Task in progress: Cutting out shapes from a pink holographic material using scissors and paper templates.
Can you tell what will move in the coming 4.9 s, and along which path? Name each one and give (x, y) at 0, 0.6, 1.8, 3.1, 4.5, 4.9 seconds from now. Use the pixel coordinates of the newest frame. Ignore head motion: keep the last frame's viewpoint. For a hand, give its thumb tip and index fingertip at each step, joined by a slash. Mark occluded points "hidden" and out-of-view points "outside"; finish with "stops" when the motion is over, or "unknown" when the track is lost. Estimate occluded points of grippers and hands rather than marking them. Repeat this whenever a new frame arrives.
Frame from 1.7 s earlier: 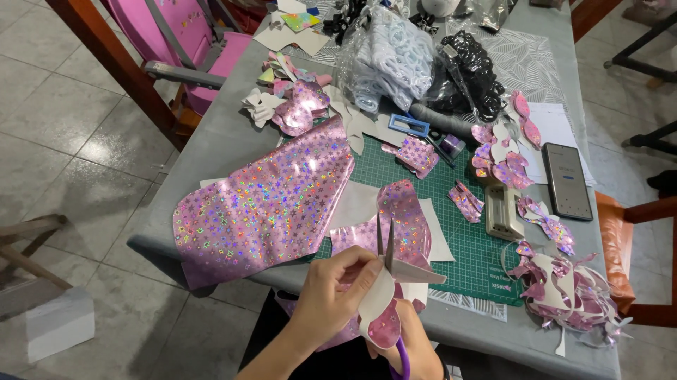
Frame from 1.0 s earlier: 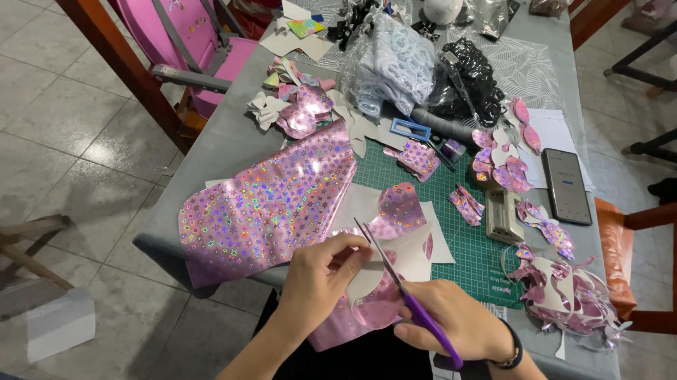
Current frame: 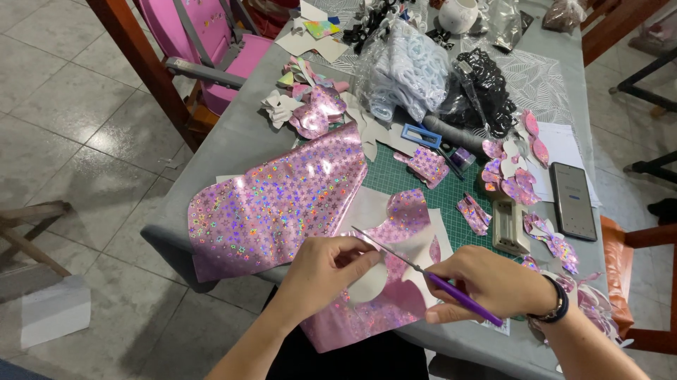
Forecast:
purple-handled scissors: (427, 275) (476, 287) (462, 346) (392, 346) (393, 342) (393, 339)
partly cut pink holographic sheet: (379, 280) (375, 276) (381, 277) (391, 270) (391, 265) (392, 264)
pink two-lobed bow cutout: (367, 278) (250, 104) (242, 139) stops
left hand: (379, 258)/(377, 260) (234, 125)/(235, 120) (390, 256)/(387, 238) (386, 296)/(385, 297) (386, 296)/(386, 299) (388, 289)/(381, 297)
right hand: (424, 322)/(454, 299) (455, 316)/(472, 318) (422, 356)/(443, 370) (375, 369)/(381, 369) (374, 359)/(384, 373) (374, 358)/(386, 368)

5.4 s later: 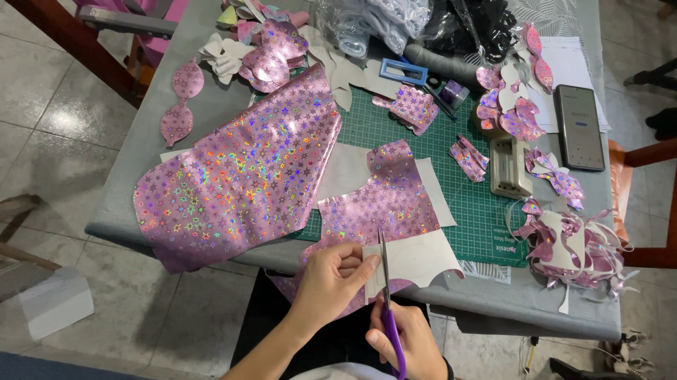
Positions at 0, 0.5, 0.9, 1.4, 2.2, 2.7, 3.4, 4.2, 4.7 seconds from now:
purple-handled scissors: (387, 304) (390, 301) (390, 301) (439, 297) (426, 281) (394, 321) (396, 320) (399, 318) (406, 315)
small white-backed pink strip: (371, 266) (375, 275) (376, 277) (370, 276) (382, 256) (382, 251) (386, 251) (387, 251) (397, 257)
left hand: (378, 261)/(370, 271) (381, 261)/(378, 263) (381, 261)/(378, 265) (386, 284)/(384, 270) (386, 275)/(380, 276) (384, 270)/(381, 273) (388, 275)/(385, 269) (389, 274)/(385, 272) (402, 263)/(390, 274)
right hand: (368, 332)/(385, 338) (370, 329)/(387, 332) (369, 326)/(386, 332) (394, 307)/(409, 303) (388, 297)/(395, 305) (376, 360)/(384, 342) (376, 356)/(385, 340) (376, 352)/(392, 347) (384, 352)/(399, 349)

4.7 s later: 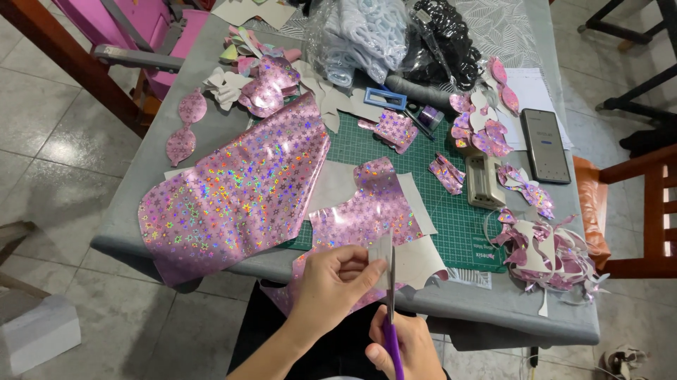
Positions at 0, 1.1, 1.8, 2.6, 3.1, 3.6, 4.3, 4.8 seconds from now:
purple-handled scissors: (391, 315) (397, 312) (405, 312) (426, 309) (464, 296) (501, 291) (514, 287) (547, 272)
small white-backed pink strip: (381, 259) (387, 266) (398, 280) (421, 287) (460, 277) (477, 241) (494, 241) (492, 258)
left hand: (385, 264)/(375, 275) (389, 261)/(387, 254) (402, 271)/(396, 268) (430, 270)/(426, 275) (477, 259)/(467, 262) (495, 243)/(484, 252) (512, 247)/(500, 254) (500, 266)/(504, 264)
right hand: (370, 347)/(386, 349) (374, 344)/(392, 347) (380, 338)/(395, 343) (404, 329)/(409, 333) (441, 308)/(444, 324) (493, 307)/(489, 313) (503, 301)/(505, 317) (509, 274)/(513, 272)

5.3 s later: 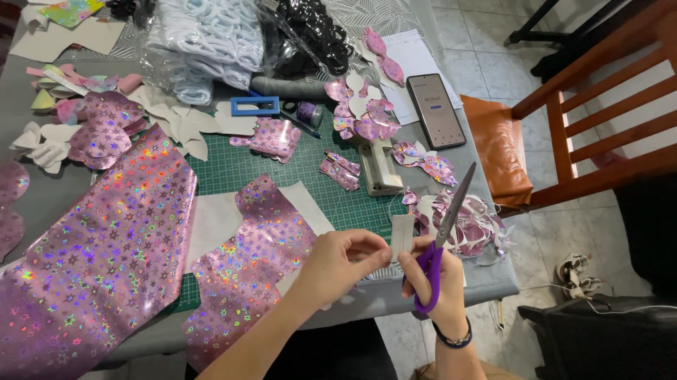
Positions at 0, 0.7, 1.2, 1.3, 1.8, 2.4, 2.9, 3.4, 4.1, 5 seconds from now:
purple-handled scissors: (438, 245) (383, 302) (380, 302) (380, 302) (380, 305) (381, 308) (382, 309) (380, 310) (383, 306) (377, 297)
small white-backed pink strip: (402, 236) (376, 227) (376, 236) (375, 237) (375, 239) (376, 250) (377, 252) (375, 255) (378, 264) (374, 268)
left hand: (391, 254)/(388, 260) (375, 249)/(372, 255) (374, 261)/(371, 265) (373, 261)/(370, 266) (369, 265)/(369, 269) (371, 261)/(369, 265) (372, 264)/(370, 269) (367, 252)/(366, 257) (373, 261)/(371, 267) (368, 252)/(365, 259)
right hand: (401, 254)/(406, 258) (370, 337)/(377, 327) (362, 331)/(373, 327) (363, 334)/(374, 328) (360, 331)/(375, 335) (360, 338)/(374, 333) (360, 335)/(378, 339) (359, 335)/(375, 341) (361, 332)/(379, 338) (354, 321)/(373, 328)

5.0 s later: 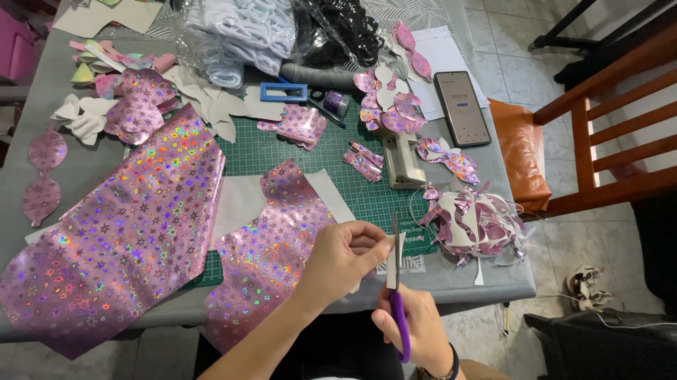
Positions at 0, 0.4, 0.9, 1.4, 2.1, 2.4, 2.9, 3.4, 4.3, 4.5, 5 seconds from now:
purple-handled scissors: (397, 288) (391, 276) (397, 280) (440, 292) (448, 297) (444, 294) (456, 260) (453, 252) (414, 289) stops
small white-backed pink strip: (397, 259) (391, 243) (389, 254) (386, 236) (390, 235) (391, 238) (422, 226) stops
small white-backed pink strip: hidden (382, 249) (384, 248) (380, 138) (367, 151) stops
left hand: (391, 243)/(387, 250) (382, 229)/(380, 234) (389, 237)/(386, 243) (367, 140)/(377, 141) (380, 238)/(378, 221) (365, 228)/(377, 227) (418, 237)/(408, 241) (410, 252)/(408, 253) (416, 254)/(411, 259) stops
right hand: (374, 309)/(390, 319) (368, 291)/(387, 310) (382, 297)/(388, 310) (424, 307)/(420, 317) (432, 313)/(427, 325) (426, 309)/(422, 322) (416, 261)/(416, 260) (414, 257)/(416, 262) (392, 316)/(397, 312) (393, 316)/(397, 314) (393, 315)/(401, 320)

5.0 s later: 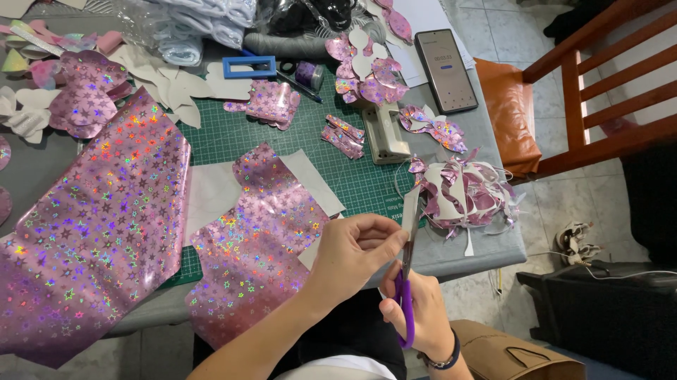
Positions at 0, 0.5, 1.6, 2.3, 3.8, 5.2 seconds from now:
purple-handled scissors: (406, 274) (407, 276) (408, 277) (412, 273) (430, 262) (472, 271)
small white-backed pink strip: (409, 211) (410, 214) (410, 224) (413, 239) (417, 222) (347, 133)
left hand: (404, 237)/(401, 240) (407, 223)/(402, 224) (409, 217)/(402, 222) (414, 229)/(408, 231) (416, 224)/(417, 224) (342, 131)/(350, 127)
right hand: (384, 301)/(394, 302) (384, 299)/(394, 306) (382, 299)/(395, 306) (387, 296)/(400, 303) (416, 291)/(429, 288) (444, 284)/(453, 300)

